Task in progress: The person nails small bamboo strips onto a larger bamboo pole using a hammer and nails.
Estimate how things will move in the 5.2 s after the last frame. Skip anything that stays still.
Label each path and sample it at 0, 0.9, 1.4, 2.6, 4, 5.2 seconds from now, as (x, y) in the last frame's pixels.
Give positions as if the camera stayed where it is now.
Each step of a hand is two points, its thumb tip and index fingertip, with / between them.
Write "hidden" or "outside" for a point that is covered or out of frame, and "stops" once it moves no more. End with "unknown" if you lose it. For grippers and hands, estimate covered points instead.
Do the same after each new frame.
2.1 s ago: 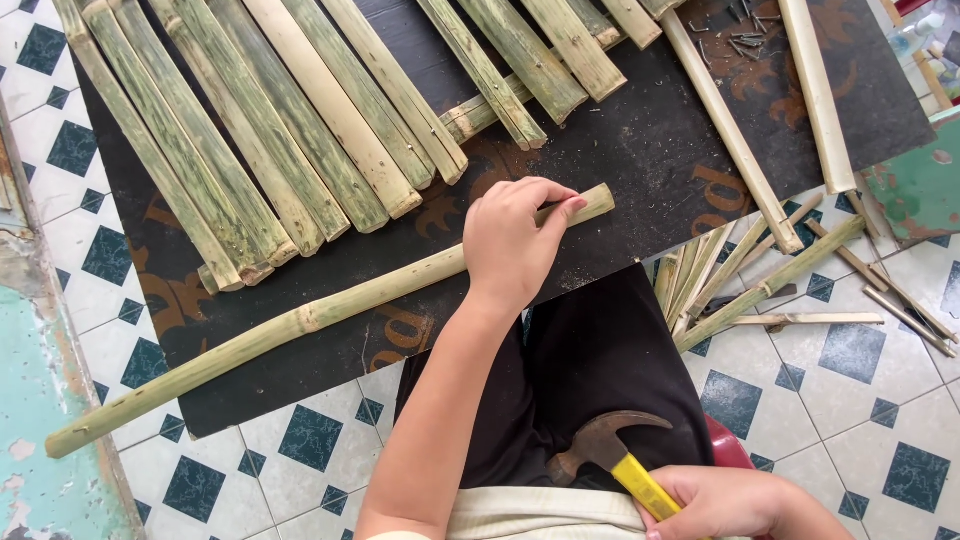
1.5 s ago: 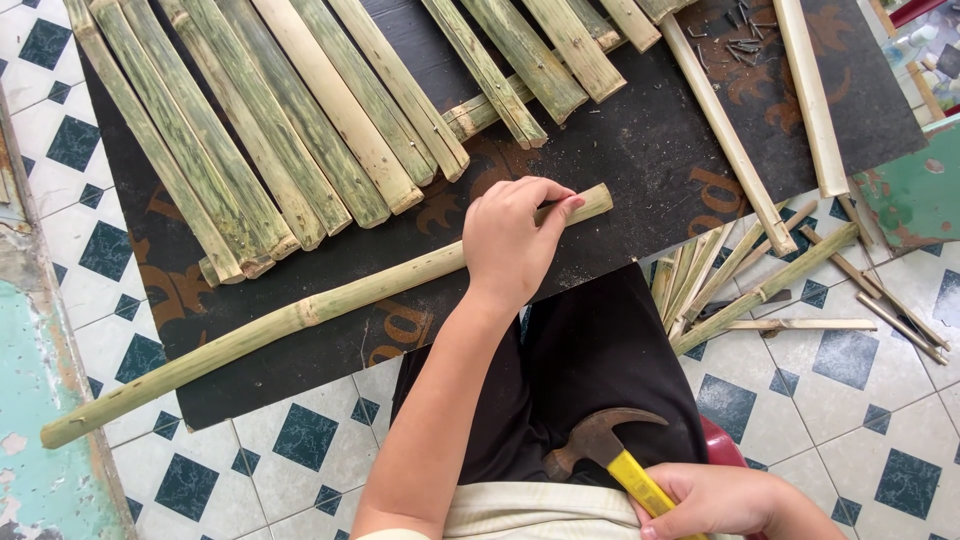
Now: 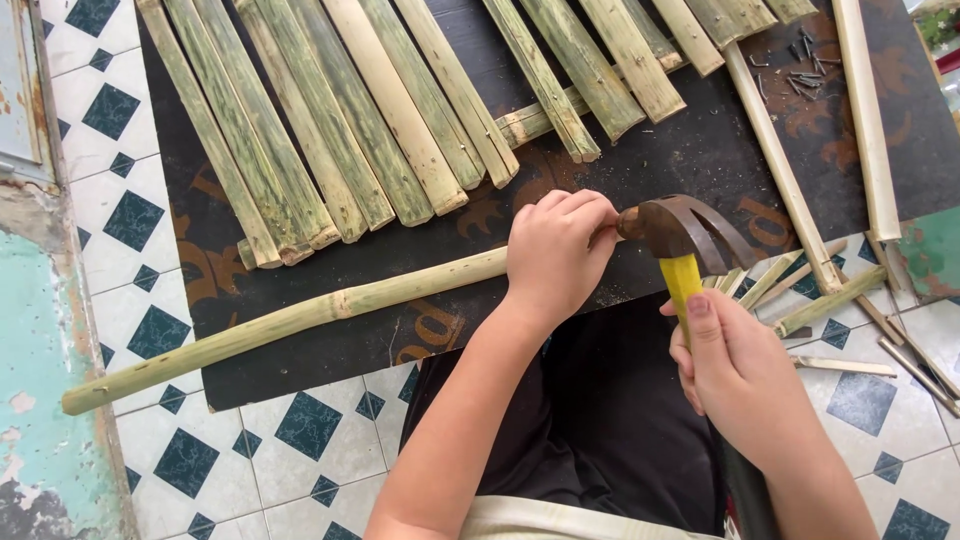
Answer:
claw hammer with yellow and black handle: (684, 285) (685, 279) (681, 283) (677, 287) (774, 309) (702, 298)
right hand: (693, 296)/(663, 322) (688, 291)/(664, 320) (685, 297)/(666, 330) (680, 304)/(667, 333) (782, 311)/(727, 327) (705, 319)/(676, 339)

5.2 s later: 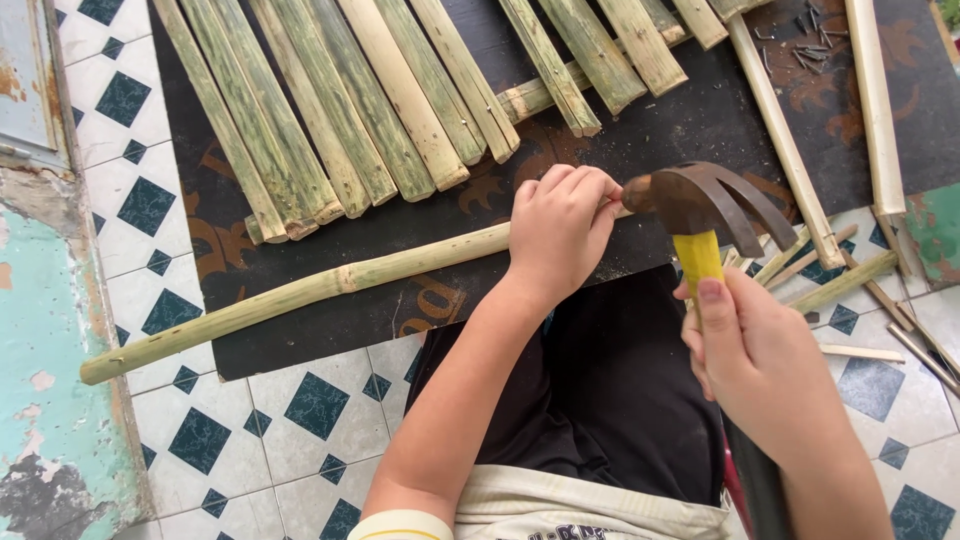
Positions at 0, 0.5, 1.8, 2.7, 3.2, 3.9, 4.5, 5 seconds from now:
claw hammer with yellow and black handle: (702, 266) (689, 260) (689, 265) (691, 266) (692, 276) (708, 298) (700, 286) (700, 276)
right hand: (705, 285)/(676, 307) (693, 277)/(673, 311) (696, 281)/(675, 309) (696, 284)/(676, 316) (689, 280)/(662, 303) (723, 329)/(724, 348) (698, 303)/(709, 324) (702, 279)/(705, 315)

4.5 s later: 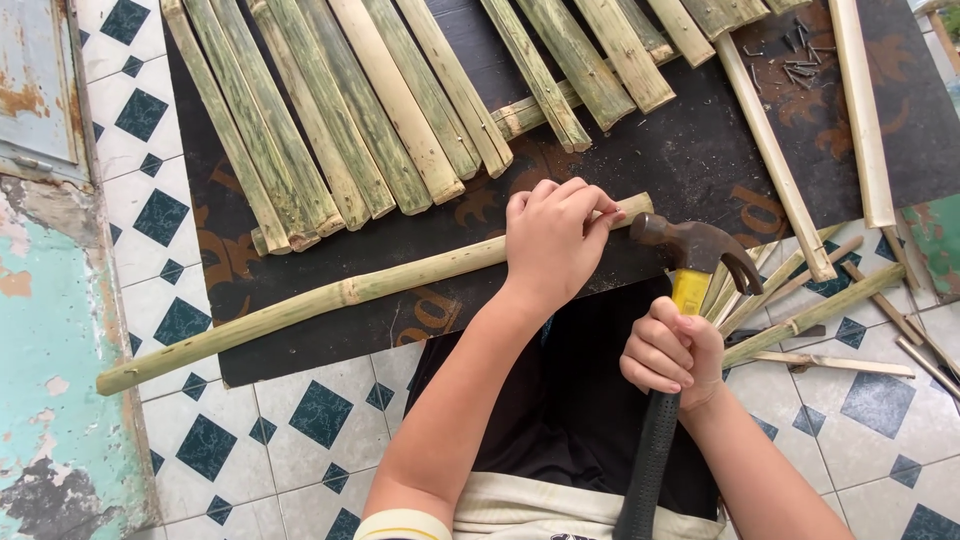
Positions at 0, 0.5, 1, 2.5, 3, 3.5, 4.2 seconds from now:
claw hammer with yellow and black handle: (687, 299) (687, 289) (687, 290) (673, 294) (664, 279) (666, 279) (671, 273)
right hand: (684, 315)/(697, 337) (689, 293)/(693, 327) (684, 294)/(691, 328) (684, 275)/(648, 313) (676, 261)/(644, 302) (690, 260)/(639, 303) (685, 255)/(647, 301)

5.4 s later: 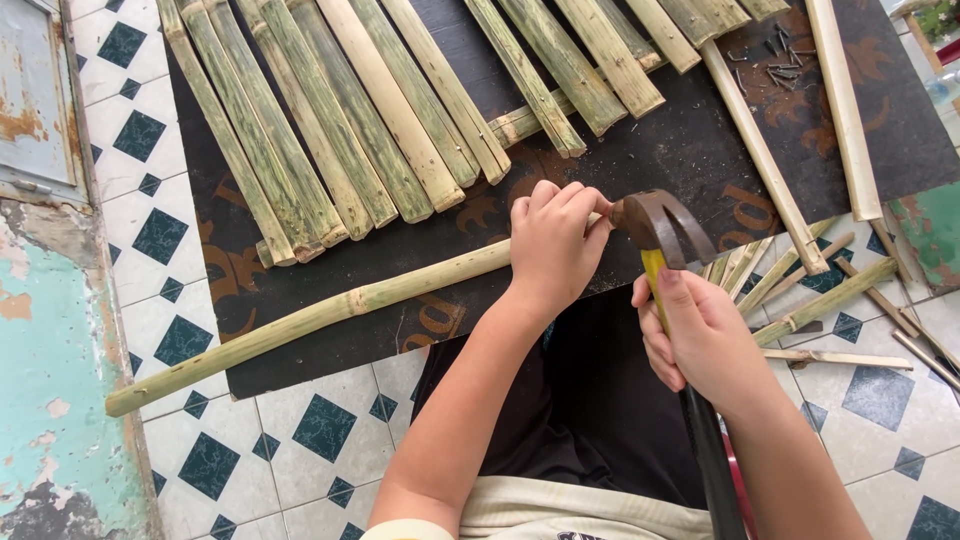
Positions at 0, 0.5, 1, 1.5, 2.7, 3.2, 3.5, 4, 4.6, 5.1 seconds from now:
claw hammer with yellow and black handle: (657, 278) (653, 278) (652, 276) (647, 278) (554, 430) (502, 499) (500, 499) (502, 499) (504, 498) (514, 500)
right hand: (675, 259)/(634, 302) (673, 262)/(631, 307) (673, 266)/(635, 310) (668, 266)/(631, 315) (560, 457)/(573, 464) outside/(536, 530) (517, 539)/(526, 530) outside/(535, 529) outside/(539, 531) outside/(556, 525)

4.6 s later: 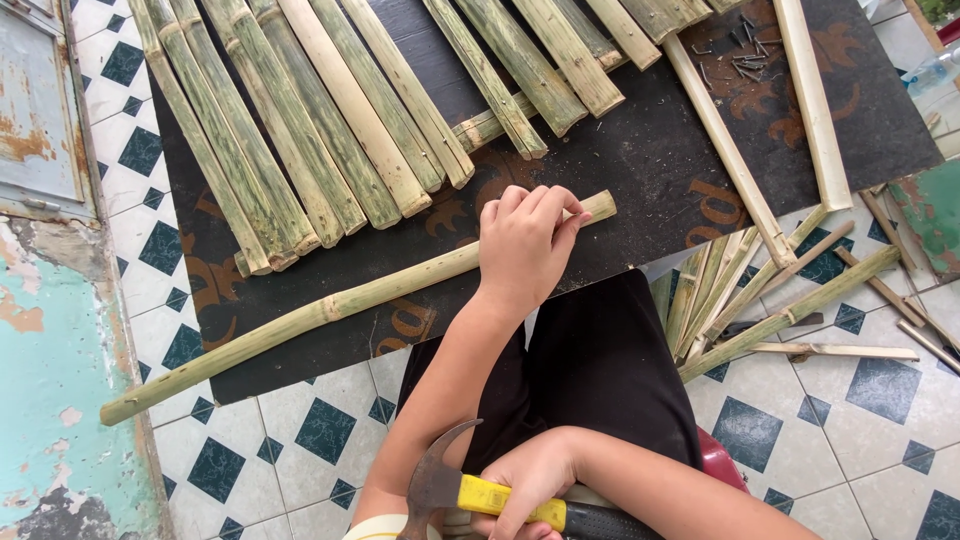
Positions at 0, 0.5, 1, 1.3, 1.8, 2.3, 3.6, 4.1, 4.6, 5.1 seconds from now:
claw hammer with yellow and black handle: (489, 496) (497, 498) (616, 336) (657, 279) (635, 253) (629, 269) (624, 276) (613, 280) (615, 277) (623, 275)
right hand: outside/(523, 528) outside/(538, 522) (616, 314)/(586, 348) (680, 235)/(625, 277) (645, 215)/(610, 257) (638, 240)/(600, 273) (639, 252)/(599, 282) (626, 254)/(592, 284) (630, 250)/(595, 283) (636, 247)/(599, 278)

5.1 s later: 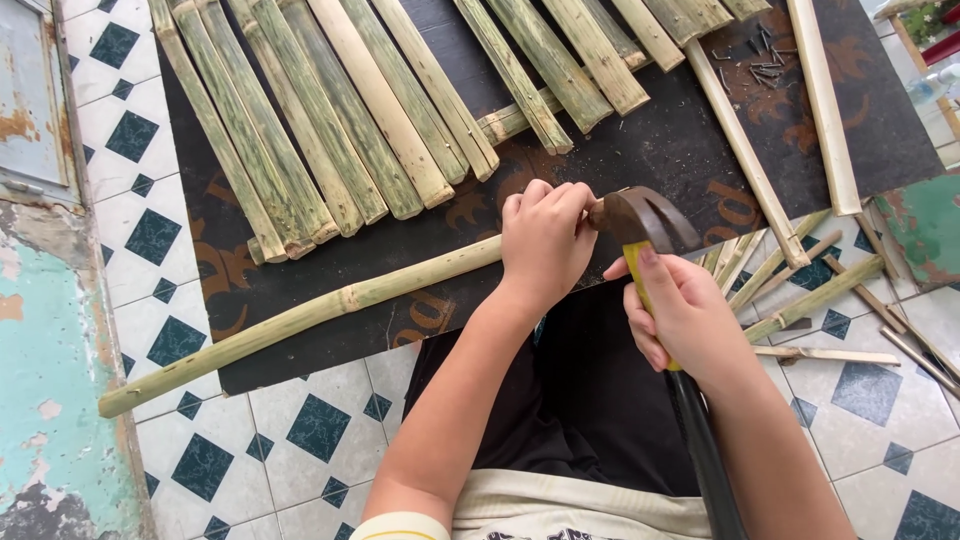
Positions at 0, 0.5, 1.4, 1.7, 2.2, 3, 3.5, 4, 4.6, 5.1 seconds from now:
right hand: (654, 246)/(614, 276) (658, 249)/(618, 282) (666, 246)/(624, 282) (664, 244)/(619, 281) (660, 245)/(618, 284) (663, 244)/(624, 288) stops

